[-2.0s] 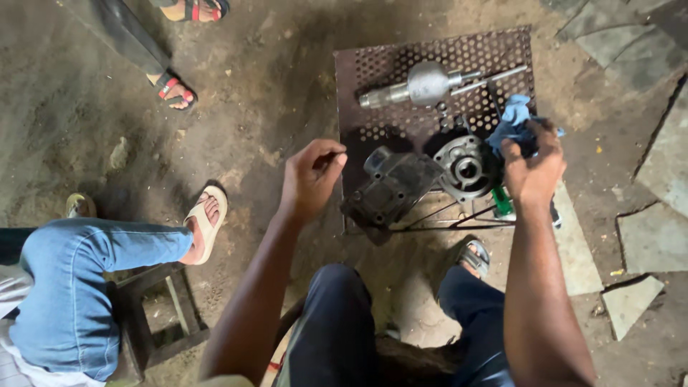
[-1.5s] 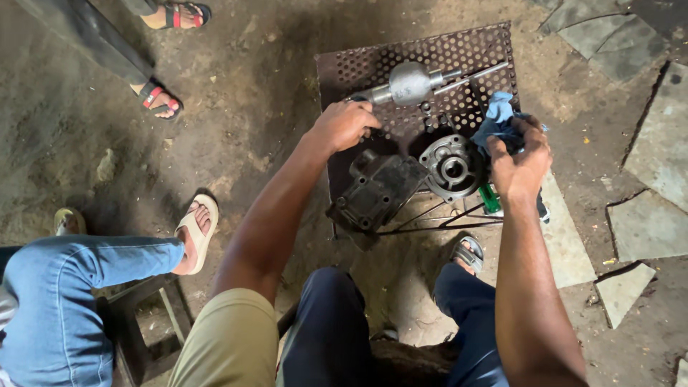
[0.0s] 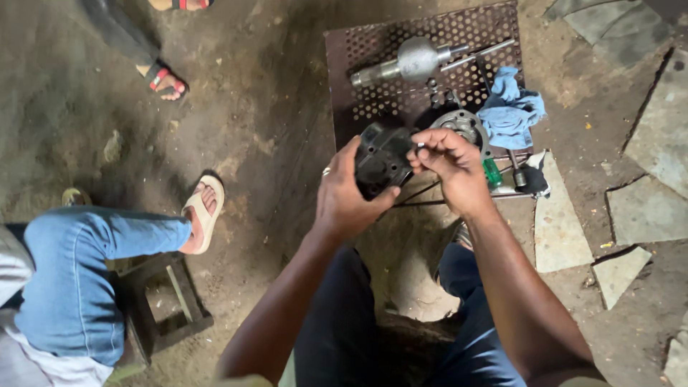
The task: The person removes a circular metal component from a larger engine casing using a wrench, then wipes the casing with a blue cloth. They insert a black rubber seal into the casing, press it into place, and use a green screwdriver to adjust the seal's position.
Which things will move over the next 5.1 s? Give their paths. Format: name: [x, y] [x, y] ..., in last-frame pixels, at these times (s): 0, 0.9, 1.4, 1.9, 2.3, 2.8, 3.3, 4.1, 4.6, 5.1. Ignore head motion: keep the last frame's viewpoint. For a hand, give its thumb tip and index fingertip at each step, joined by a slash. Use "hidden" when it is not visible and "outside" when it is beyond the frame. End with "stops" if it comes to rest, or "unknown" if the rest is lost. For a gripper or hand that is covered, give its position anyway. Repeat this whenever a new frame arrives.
small dark bolt: [418, 147] [396, 166] [394, 167] [397, 167] hidden hidden hidden hidden hidden hidden
left hand: [390, 191]/[358, 139] [393, 193]/[368, 148] [394, 191]/[370, 148] [396, 192]/[371, 148] [394, 193]/[369, 148] [396, 194]/[372, 148] [389, 187]/[371, 147] [365, 172]/[351, 169] [359, 175]/[354, 164] [362, 170]/[351, 167]
right hand: [422, 157]/[417, 144] [402, 176]/[404, 165] [399, 175]/[400, 162] [403, 177]/[403, 163] [404, 180]/[399, 166] [397, 178]/[407, 166] [403, 178]/[405, 158] [400, 178]/[407, 164] [403, 176]/[401, 159] [403, 175]/[407, 162]

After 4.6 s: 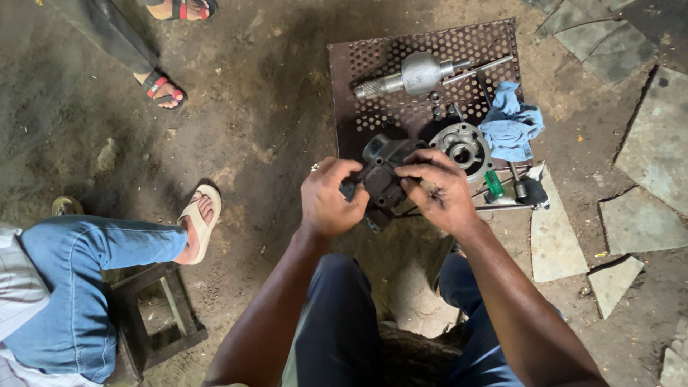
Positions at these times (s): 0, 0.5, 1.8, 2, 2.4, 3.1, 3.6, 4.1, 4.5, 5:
left hand: [360, 183]/[355, 172] [363, 179]/[353, 175] [366, 178]/[354, 176] [366, 179]/[357, 172] [368, 176]/[354, 174] [365, 179]/[353, 175] [365, 177]/[351, 176] [364, 175]/[353, 172] [362, 177]/[357, 170] [426, 238]/[429, 218]
right hand: [403, 184]/[401, 168] [403, 184]/[407, 171] [406, 181]/[406, 168] [404, 181]/[405, 167] [404, 180]/[405, 165] [405, 182]/[405, 169] [402, 183]/[409, 172] [404, 180]/[407, 169] [402, 176]/[412, 169] [413, 116]/[402, 106]

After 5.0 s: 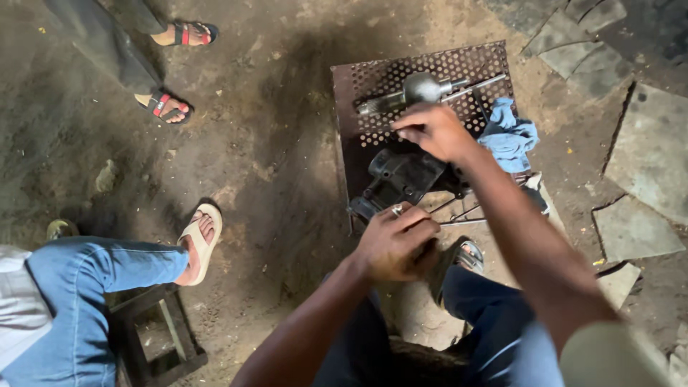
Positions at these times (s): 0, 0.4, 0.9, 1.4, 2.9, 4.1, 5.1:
dark metal casing: [398, 185] [398, 185] [398, 185] [398, 185] [398, 185] [407, 198] [407, 199]
small dark bolt: hidden hidden hidden hidden [368, 171] [379, 183] [377, 183]
left hand: [430, 250]/[433, 229] [428, 248]/[431, 234] [426, 255]/[430, 232] [423, 253]/[428, 230] [369, 178]/[361, 172] [380, 187]/[374, 178] [379, 186]/[373, 178]
right hand: [410, 138]/[400, 129] [401, 147]/[392, 143] [401, 153]/[393, 145] [402, 154]/[394, 141] [411, 214]/[407, 201] [394, 232]/[398, 213] [394, 227]/[400, 210]

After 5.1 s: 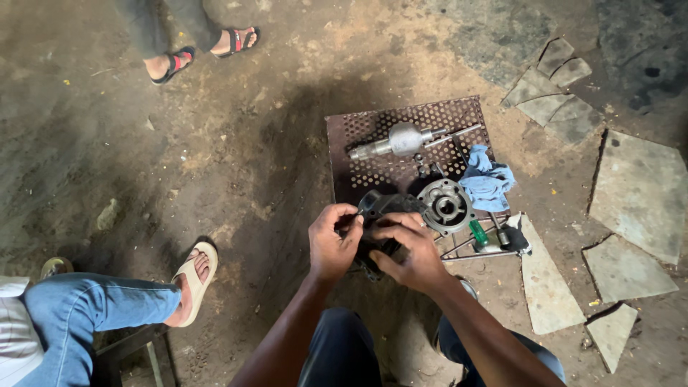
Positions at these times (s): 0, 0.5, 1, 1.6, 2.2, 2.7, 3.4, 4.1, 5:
dark metal casing: [381, 228] [385, 231] [382, 226] [383, 231] [381, 238] stops
small dark bolt: [358, 214] hidden hidden hidden hidden hidden hidden [384, 223] hidden
left hand: [360, 217]/[354, 210] [357, 215]/[356, 206] [365, 214]/[367, 205] [369, 221]/[373, 198] [454, 385]/[462, 377] [432, 336]/[438, 329] [381, 229]/[376, 222] stops
right hand: [374, 255]/[379, 239] [375, 256]/[389, 245] [384, 247]/[385, 237] [391, 238]/[393, 231] [402, 216]/[398, 203] [395, 217]/[398, 211] [399, 213]/[393, 202] stops

